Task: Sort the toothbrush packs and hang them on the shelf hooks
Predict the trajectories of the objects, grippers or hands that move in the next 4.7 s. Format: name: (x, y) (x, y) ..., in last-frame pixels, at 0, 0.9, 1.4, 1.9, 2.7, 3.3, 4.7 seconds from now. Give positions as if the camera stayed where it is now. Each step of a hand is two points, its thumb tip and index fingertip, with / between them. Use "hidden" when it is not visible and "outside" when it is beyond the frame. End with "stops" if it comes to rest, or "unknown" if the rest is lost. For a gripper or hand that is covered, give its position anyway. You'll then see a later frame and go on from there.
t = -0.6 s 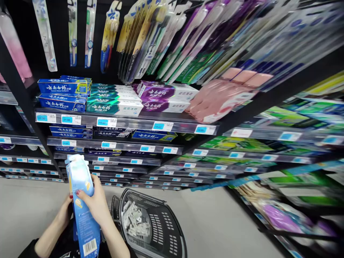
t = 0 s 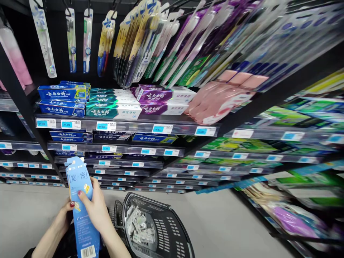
bunch of blue and yellow toothbrush packs: (75, 204) (76, 206) (76, 212) (72, 210) (78, 211) stops
blue and yellow toothbrush twin pack: (83, 209) (107, 205) (107, 197) (96, 206) hidden hidden hidden
blue and yellow toothbrush twin pack: hidden (76, 206) (75, 211) (66, 209) (76, 212) (78, 210) (90, 207)
left hand: (74, 202)/(78, 197) (72, 196)/(75, 196) (71, 202)/(74, 205) (65, 198)/(68, 199) (74, 199)/(77, 201) (69, 190)/(82, 190) (78, 200)/(84, 201)
right hand: (81, 193)/(85, 178) (105, 180)/(99, 186) (113, 181)/(111, 188) (101, 187)/(100, 193) (84, 199)/(88, 203) (88, 195)/(87, 192) (88, 199)/(94, 193)

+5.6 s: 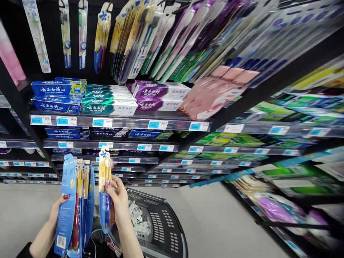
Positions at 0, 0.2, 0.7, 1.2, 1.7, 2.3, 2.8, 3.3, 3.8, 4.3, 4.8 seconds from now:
bunch of blue and yellow toothbrush packs: (75, 206) (75, 207) (77, 207) (81, 209) (85, 209) (79, 206) (81, 207) (80, 206) (77, 207) (81, 207) (84, 208)
blue and yellow toothbrush twin pack: (106, 191) (106, 198) (99, 200) (97, 204) hidden hidden hidden hidden hidden hidden hidden
blue and yellow toothbrush twin pack: (66, 205) (66, 205) (67, 207) (69, 209) (76, 209) (98, 192) (124, 196) (117, 193) (114, 201) (105, 198) hidden
blue and yellow toothbrush twin pack: hidden hidden hidden hidden hidden (76, 208) (74, 208) (72, 207) (66, 208) (74, 209) (76, 209)
left hand: (71, 197)/(75, 194) (70, 198)/(74, 195) (71, 201)/(72, 199) (73, 203)/(71, 202) (79, 199)/(82, 200) (79, 196)/(80, 193) (77, 197)/(78, 194) (75, 196)/(75, 196) (70, 198)/(70, 197) (77, 200)/(77, 197) (79, 200)/(79, 195)
right hand: (108, 184)/(108, 177) (104, 187)/(110, 181) (101, 188)/(102, 186) (98, 189)/(97, 186) (82, 199)/(84, 204) (103, 184)/(100, 179) (116, 182)/(111, 184) (125, 180)/(114, 178) (113, 183)/(106, 183) (103, 186)/(104, 185) (98, 186)/(97, 180)

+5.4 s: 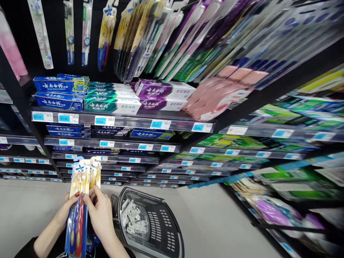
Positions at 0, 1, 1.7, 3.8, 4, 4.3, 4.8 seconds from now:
bunch of blue and yellow toothbrush packs: (82, 206) (81, 205) (82, 204) (94, 215) (95, 216) (94, 215) (89, 210)
blue and yellow toothbrush twin pack: (77, 208) (82, 209) (121, 204) (108, 215) hidden hidden hidden
blue and yellow toothbrush twin pack: hidden (72, 202) (75, 205) (81, 215) (83, 215) (83, 215) (109, 200)
left hand: (79, 193)/(79, 193) (73, 184)/(83, 189) (78, 187)/(83, 189) (84, 197)/(93, 207) (87, 199)/(96, 206) (87, 196)/(94, 203) (84, 193)/(92, 196)
right hand: (84, 193)/(88, 200) (91, 193)/(89, 203) (110, 186)/(106, 188) (115, 192)/(103, 191) unknown

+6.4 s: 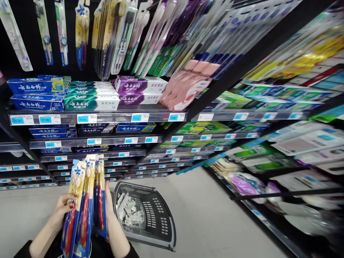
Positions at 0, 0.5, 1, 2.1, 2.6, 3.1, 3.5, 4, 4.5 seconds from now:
bunch of blue and yellow toothbrush packs: (84, 206) (82, 207) (80, 207) (78, 207) (79, 215) (79, 215) (75, 209) (77, 208) (78, 207)
blue and yellow toothbrush twin pack: (73, 208) (75, 210) (73, 210) (72, 209) (75, 204) (84, 203) (92, 199) (116, 208) (112, 189)
blue and yellow toothbrush twin pack: hidden hidden hidden hidden (67, 200) (70, 203) (70, 208) stops
left hand: (74, 203)/(73, 198) (74, 205)/(75, 191) (75, 206)/(77, 199) (74, 203)/(77, 195) (70, 194)/(77, 193) (76, 205)/(75, 194) (76, 205)/(78, 195) (75, 207)/(78, 195) (74, 207)/(78, 193)
right hand: (104, 182)/(92, 185) (97, 187)/(86, 188) (94, 189)/(88, 188) (76, 200)/(80, 197) (87, 191)/(84, 194) (97, 195)/(95, 184) (105, 187)/(104, 177) (108, 184)/(104, 187) (118, 176)/(115, 182)

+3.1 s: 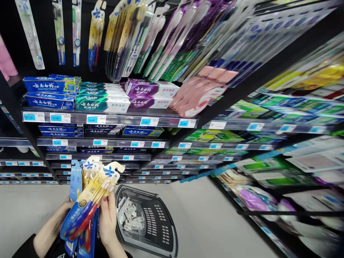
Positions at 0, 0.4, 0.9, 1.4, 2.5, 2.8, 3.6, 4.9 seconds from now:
bunch of blue and yellow toothbrush packs: (83, 214) (80, 208) (82, 207) (82, 205) (83, 208) (85, 210) (80, 211) (86, 209)
blue and yellow toothbrush twin pack: (90, 202) (97, 199) (122, 210) (118, 191) (96, 205) hidden hidden hidden
blue and yellow toothbrush twin pack: hidden hidden hidden hidden hidden (94, 208) (101, 208) (106, 206)
blue and yellow toothbrush twin pack: (75, 201) (74, 206) (72, 207) (72, 206) (70, 207) (73, 208) (75, 209) (73, 208)
left hand: (80, 204)/(80, 193) (81, 204)/(83, 194) (80, 205)/(82, 194) (79, 205)/(83, 192) (75, 209)/(78, 201) (79, 208)/(80, 201) (81, 202)/(84, 199) (78, 207)/(79, 200)
right hand: (103, 196)/(101, 184) (111, 188)/(110, 178) (114, 185)/(110, 187) (124, 178)/(121, 184) (90, 185)/(88, 186) (106, 183)/(101, 183) (110, 203)/(110, 210) (109, 193)/(109, 202)

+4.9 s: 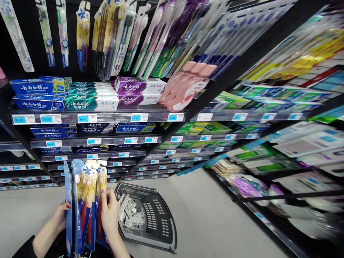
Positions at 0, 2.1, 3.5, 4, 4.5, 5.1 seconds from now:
blue and yellow toothbrush twin pack: (68, 208) (76, 207) (70, 207) (73, 209) (74, 207) (107, 191)
left hand: (74, 207)/(74, 199) (74, 191)/(77, 193) (72, 192)/(73, 193) (74, 193)/(76, 196) (75, 192)/(77, 195) (77, 196)/(75, 191)

